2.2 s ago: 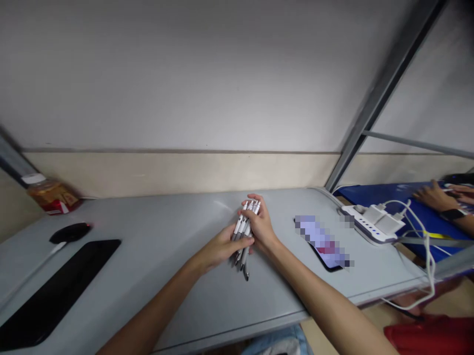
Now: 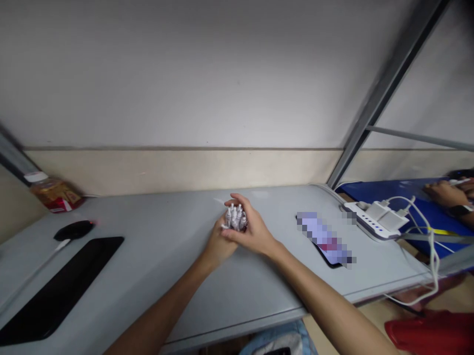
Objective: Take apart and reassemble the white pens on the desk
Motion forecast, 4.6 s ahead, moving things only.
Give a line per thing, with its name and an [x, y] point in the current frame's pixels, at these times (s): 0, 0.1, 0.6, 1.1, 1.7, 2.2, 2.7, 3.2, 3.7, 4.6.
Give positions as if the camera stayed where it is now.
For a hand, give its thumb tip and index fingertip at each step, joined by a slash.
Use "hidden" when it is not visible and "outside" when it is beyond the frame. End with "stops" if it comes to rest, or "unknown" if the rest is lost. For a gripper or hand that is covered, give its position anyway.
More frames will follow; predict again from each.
left hand: [250, 229]/[247, 216] [250, 227]/[246, 216] [247, 227]/[246, 219] [250, 232]/[247, 226] [251, 234]/[251, 220] [248, 236]/[249, 220] [248, 236]/[250, 222] [245, 230]/[246, 214] [247, 232]/[244, 221] [251, 250]/[253, 241]
right hand: [222, 236]/[231, 196] [221, 243]/[230, 197] [223, 237]/[231, 195] [236, 225]/[232, 203] [227, 232]/[236, 193] [227, 231]/[228, 208] [230, 232]/[240, 197] [224, 233]/[240, 191] [227, 225]/[229, 211] [229, 235]/[228, 227]

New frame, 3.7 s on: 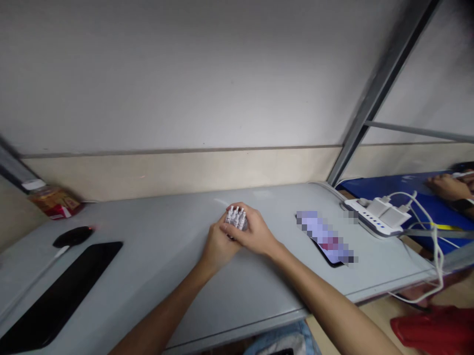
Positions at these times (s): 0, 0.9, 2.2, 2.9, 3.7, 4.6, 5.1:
bunch of white pens: [236, 221] [239, 230] [202, 230] [200, 235] [198, 234] [205, 236] [205, 238]
white pen with grey grip: hidden hidden [251, 220] [247, 222] [245, 221] [249, 234] [235, 238]
left hand: [246, 233]/[242, 222] [250, 251]/[252, 241] [212, 224]/[206, 230] [204, 218]/[200, 211] [203, 222]/[201, 212] [220, 233]/[220, 217] [220, 240]/[220, 217]
right hand: [224, 227]/[226, 212] [226, 237]/[225, 229] [247, 201]/[248, 204] [242, 207]/[243, 208] [240, 208]/[241, 209] [232, 230]/[232, 227] [224, 246]/[220, 245]

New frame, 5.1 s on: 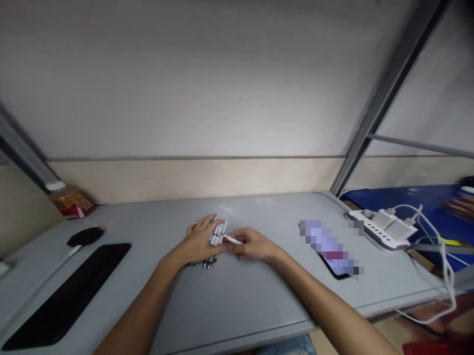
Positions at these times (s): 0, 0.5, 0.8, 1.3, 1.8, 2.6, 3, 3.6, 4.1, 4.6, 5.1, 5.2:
white pen with grey grip: [240, 245] [252, 238] [253, 233] [254, 240] [243, 221] [235, 223] [234, 225] [233, 227] [235, 229] [236, 234] stops
left hand: [225, 245]/[225, 223] [225, 239]/[229, 222] [221, 238]/[228, 231] [218, 238]/[224, 224] [231, 232]/[232, 219] [226, 226]/[229, 227] [226, 227]/[225, 235] [226, 227]/[225, 235] [231, 232]/[231, 233] [236, 237]/[236, 238] [233, 233]/[233, 240] [234, 233]/[233, 240]
right hand: [229, 252]/[225, 250] [241, 218]/[236, 222] [249, 212]/[242, 211] [244, 221]/[246, 220] [256, 204]/[260, 209] [248, 215]/[248, 235] [247, 219]/[251, 236] [246, 224]/[245, 231] [244, 233]/[240, 232] [241, 236]/[240, 237] [241, 233]/[238, 233] [244, 233]/[240, 232]

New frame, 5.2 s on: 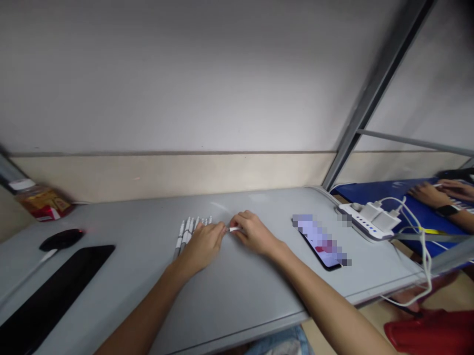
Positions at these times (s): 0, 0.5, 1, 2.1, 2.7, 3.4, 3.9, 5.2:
white pen with grey grip: [230, 230] [235, 220] [231, 218] [229, 226] [230, 227] [228, 226] [229, 229] [229, 231]
left hand: [225, 230]/[225, 238] [224, 226]/[232, 222] [222, 224]/[228, 222] [225, 230]/[228, 232] [227, 230]/[229, 233] [227, 228]/[227, 227] [225, 230]/[227, 232] [225, 232]/[226, 239]
right hand: [236, 230]/[232, 229] [245, 219]/[241, 217] [246, 216]/[237, 215] [235, 228]/[229, 227] [235, 231]/[229, 227] [234, 227]/[231, 227] [233, 230]/[229, 229] [233, 235]/[234, 235]

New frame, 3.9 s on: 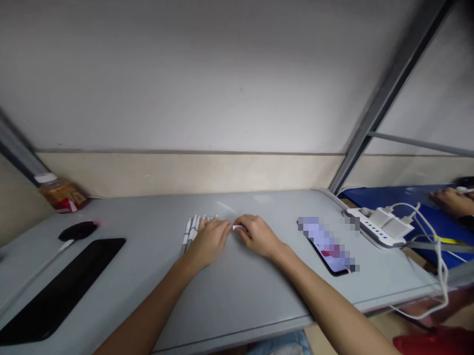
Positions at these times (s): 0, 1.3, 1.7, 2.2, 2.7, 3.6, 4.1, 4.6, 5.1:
white pen with grey grip: [234, 228] [234, 230] [236, 233] [232, 226] [243, 215] [271, 216] stops
left hand: [231, 228]/[232, 230] [230, 231]/[231, 238] [221, 234]/[227, 243] [220, 226]/[226, 233] [228, 226]/[231, 227] [213, 226]/[215, 221] [220, 231]/[221, 225] [222, 232]/[223, 228] [222, 235]/[224, 231]
right hand: [238, 229]/[234, 228] [238, 234]/[239, 234] [235, 240]/[236, 248] [239, 227]/[237, 234] [251, 209]/[250, 209] [267, 195]/[266, 190] stops

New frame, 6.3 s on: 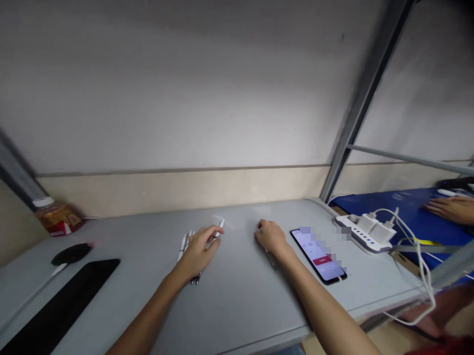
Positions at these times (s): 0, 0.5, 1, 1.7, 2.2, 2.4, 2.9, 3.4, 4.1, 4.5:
white pen with grey grip: [268, 248] [272, 261] stops
white pen with grey grip: [213, 237] [222, 236] [228, 233] [226, 231] [228, 233] [228, 235] [228, 238] [231, 227] [226, 237] [226, 235]
left hand: [217, 239]/[223, 235] [223, 241]/[228, 229] [220, 238]/[224, 238] [217, 234]/[218, 240] [220, 238]/[223, 237] [221, 238]/[223, 240] [221, 238]/[219, 247] [217, 235]/[223, 232] [222, 240]/[223, 243] [220, 238]/[222, 242]
right hand: [259, 233]/[260, 228] [244, 230]/[244, 218] [241, 225]/[244, 239] [240, 229]/[237, 230] [239, 233]/[237, 229] [240, 234]/[237, 234] [242, 239]/[237, 238] [251, 226]/[245, 224] [236, 238]/[232, 235] [238, 238]/[237, 231]

